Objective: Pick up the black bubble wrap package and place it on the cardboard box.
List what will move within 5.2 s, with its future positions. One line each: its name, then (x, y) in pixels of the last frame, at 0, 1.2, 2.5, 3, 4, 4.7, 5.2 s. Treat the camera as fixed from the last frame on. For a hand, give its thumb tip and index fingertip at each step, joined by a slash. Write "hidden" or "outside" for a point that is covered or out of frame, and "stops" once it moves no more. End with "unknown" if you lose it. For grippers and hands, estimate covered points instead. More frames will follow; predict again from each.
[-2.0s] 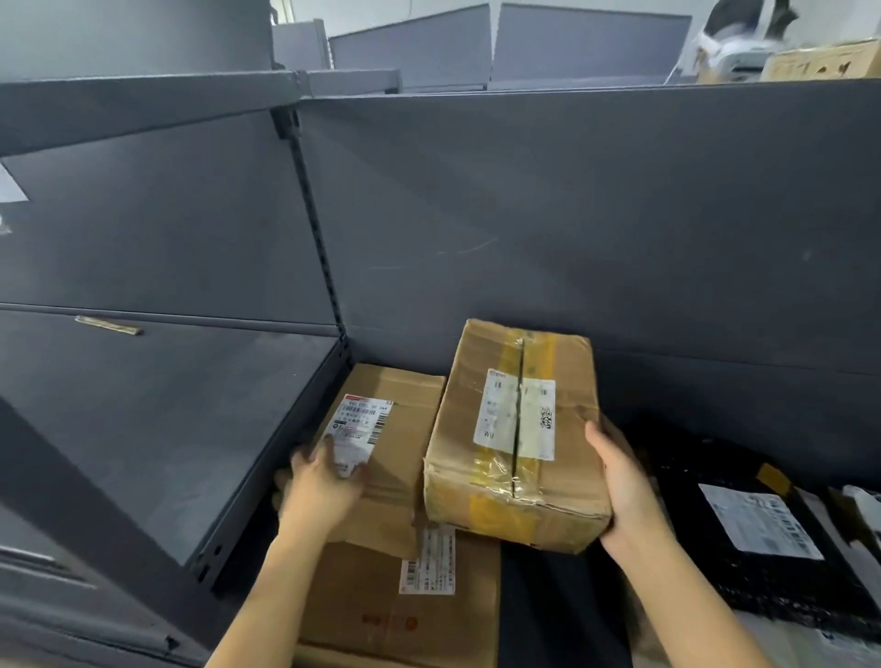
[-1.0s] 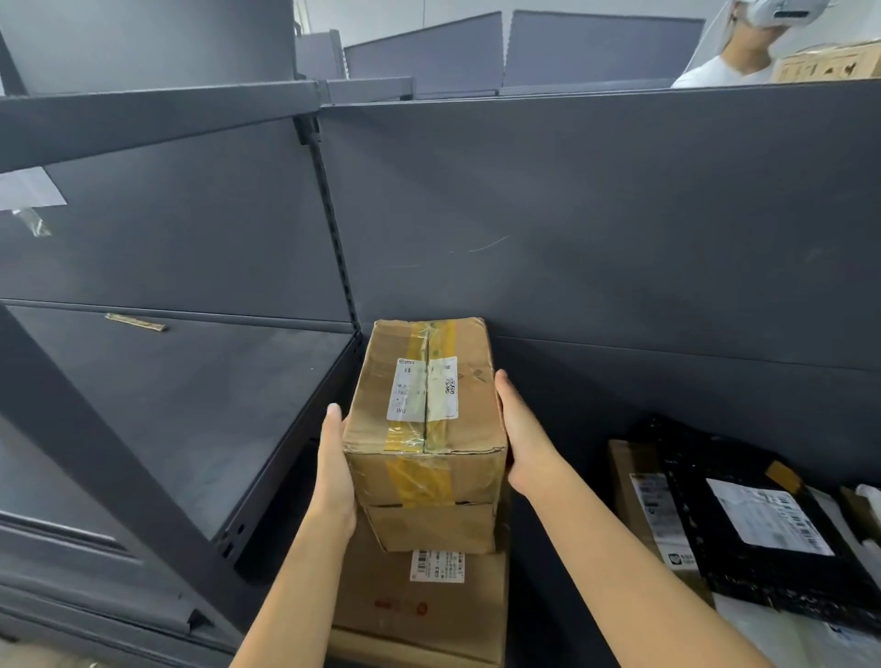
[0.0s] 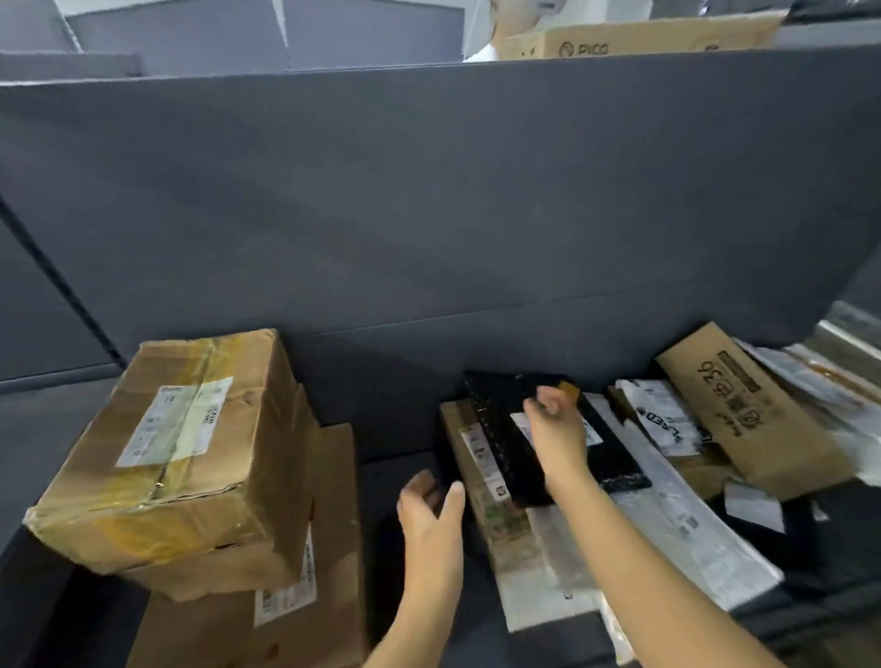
black bubble wrap package: (553, 437) (516, 373) (451, 320) (447, 401) (435, 465) (241, 383) (233, 394)
left hand: (447, 488)/(421, 481) (422, 387)/(432, 377) (358, 373)/(335, 349) (387, 477)/(361, 450) (343, 508)/(334, 477) (108, 433)/(114, 416) (179, 402)/(149, 362)
right hand: (527, 400)/(526, 394) (589, 329)/(595, 308) (533, 350)/(539, 325) (500, 407)/(505, 384) (473, 480)/(482, 457) (267, 405)/(302, 368) (301, 378)/(345, 353)

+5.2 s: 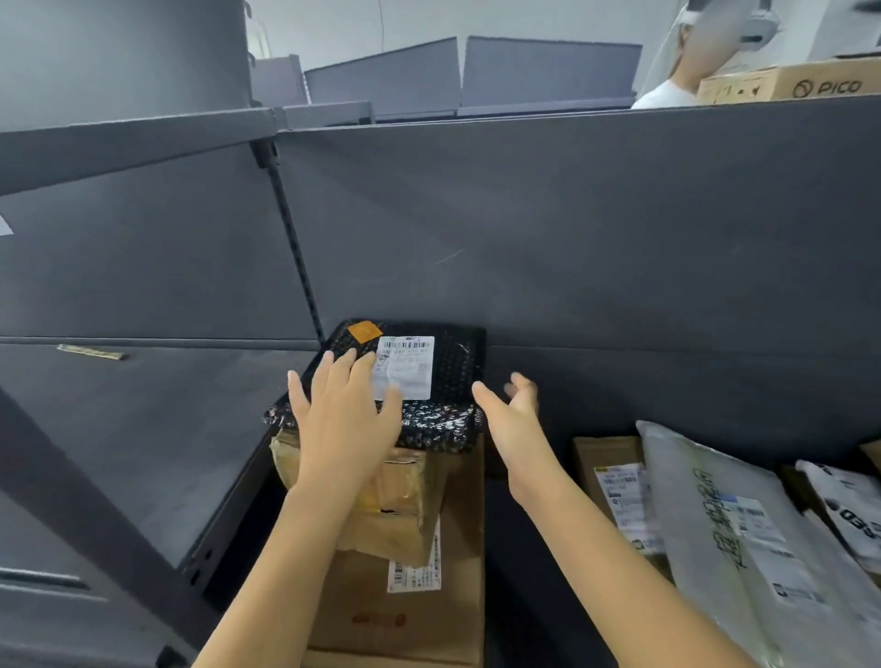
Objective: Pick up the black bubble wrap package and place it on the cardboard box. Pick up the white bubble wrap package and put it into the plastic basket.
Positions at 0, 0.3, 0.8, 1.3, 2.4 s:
black bubble wrap package: (396, 383) (377, 381) stops
white bubble package with handwriting: (743, 544) (743, 544) (748, 564) (693, 534) (756, 403)
left hand: (386, 380)/(366, 343) (640, 409)/(623, 364) (717, 551)/(663, 499) (632, 479)/(664, 443) (617, 414)/(614, 396)
right hand: (477, 380)/(510, 366) (622, 419)/(649, 405) (802, 581)/(865, 607) (863, 540)/(854, 551) outside

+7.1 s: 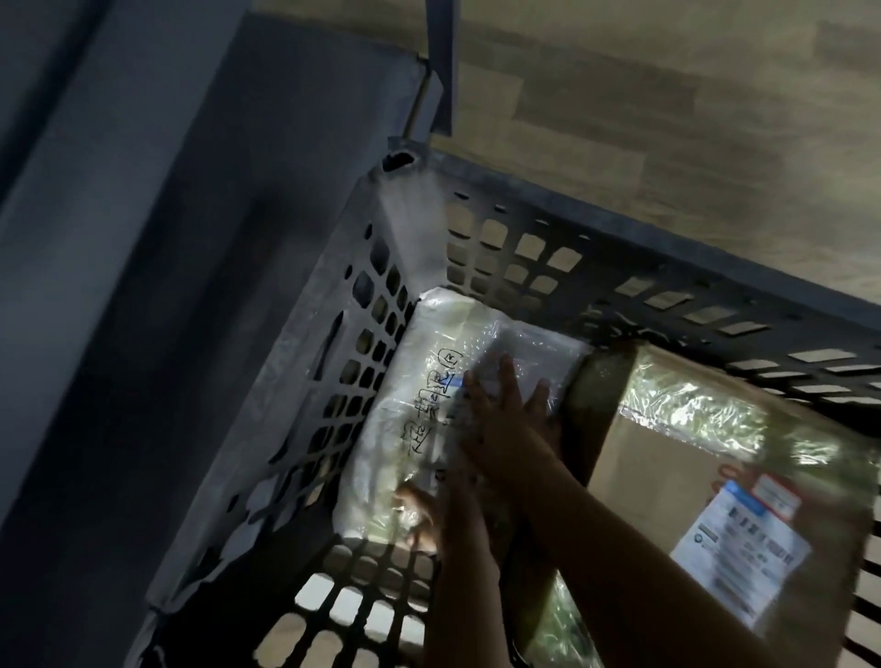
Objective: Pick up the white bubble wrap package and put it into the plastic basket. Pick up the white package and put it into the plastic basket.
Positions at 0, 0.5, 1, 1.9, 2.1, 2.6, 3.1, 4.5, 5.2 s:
white bubble package with handwriting: (447, 420) (417, 479) stops
right hand: (455, 422)/(465, 367) outside/(534, 417) unknown

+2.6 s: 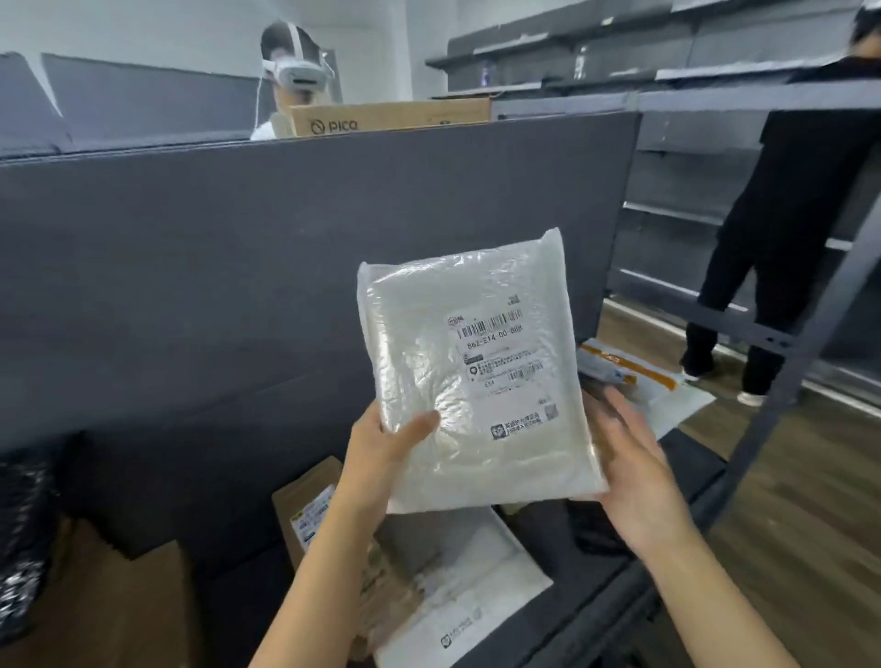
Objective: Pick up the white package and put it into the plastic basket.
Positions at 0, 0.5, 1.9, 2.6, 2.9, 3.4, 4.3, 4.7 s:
small white padded package: (478, 375) (489, 390) (487, 353) outside outside outside outside outside
left hand: (440, 417)/(427, 397) (437, 402)/(428, 390) (405, 368)/(406, 341) (673, 619)/(682, 596) outside outside outside outside
right hand: (604, 414)/(594, 385) (538, 394)/(548, 361) (574, 381)/(564, 327) outside outside outside outside outside

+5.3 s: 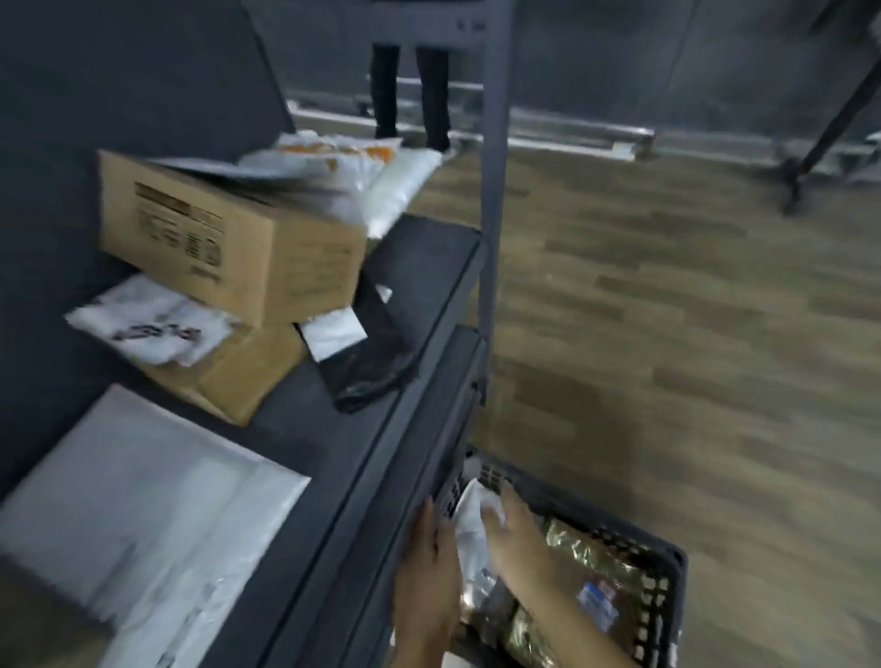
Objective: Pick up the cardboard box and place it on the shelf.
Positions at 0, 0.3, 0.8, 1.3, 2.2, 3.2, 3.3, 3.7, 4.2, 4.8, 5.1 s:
narrow cardboard box with green print: (48, 620) (48, 620) (48, 620) outside outside outside outside outside hidden hidden hidden
left hand: (433, 510)/(434, 493) (293, 475)/(280, 430) outside outside unknown
right hand: (460, 489)/(481, 488) (376, 428)/(407, 387) outside outside outside unknown

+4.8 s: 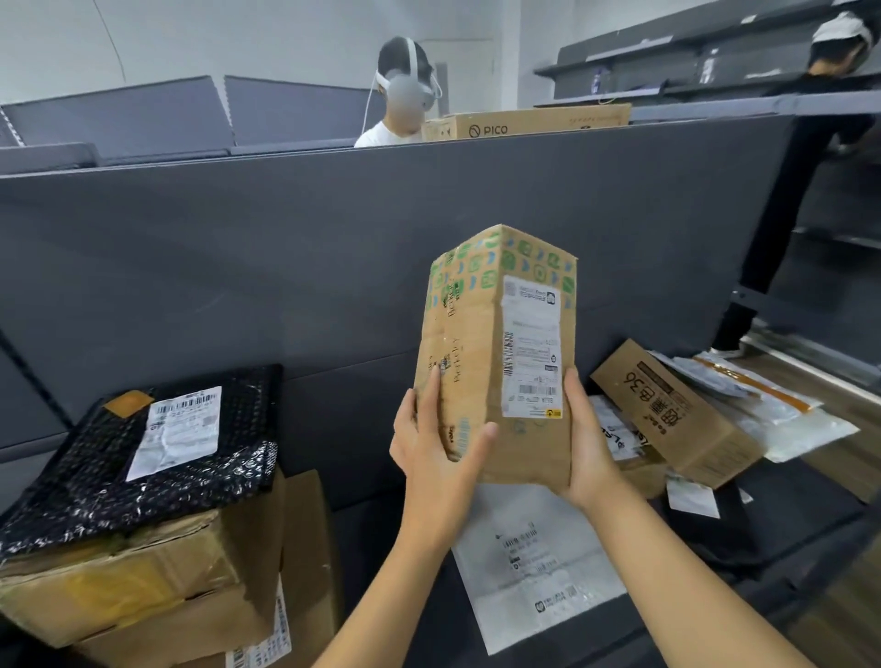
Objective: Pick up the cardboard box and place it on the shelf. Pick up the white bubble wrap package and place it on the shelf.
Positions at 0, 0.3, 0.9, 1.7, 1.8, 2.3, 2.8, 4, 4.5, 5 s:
narrow cardboard box with green print: (498, 358) (444, 360) (395, 536) (372, 534) stops
large flat white bubble mailer: (530, 558) (530, 558) (530, 558) (530, 558) (530, 558) (516, 534) (509, 386) (497, 349) (527, 363) (550, 371)
left hand: (502, 425)/(443, 360) (401, 416)/(432, 392) (360, 544)/(356, 529) (450, 518)/(449, 488) (478, 533)/(469, 497) (502, 552)/(466, 555) (462, 421)/(453, 412) (433, 357)/(417, 342) (451, 331)/(450, 342) (460, 354)/(463, 348)
right hand: (563, 368)/(505, 371) (487, 412)/(502, 350) (422, 530)/(405, 526) (466, 517)/(476, 508) (527, 521)/(543, 514) (578, 537)/(595, 551) (597, 428)/(597, 417) (596, 351)/(579, 338) (610, 351)/(598, 358) (636, 363)/(635, 364)

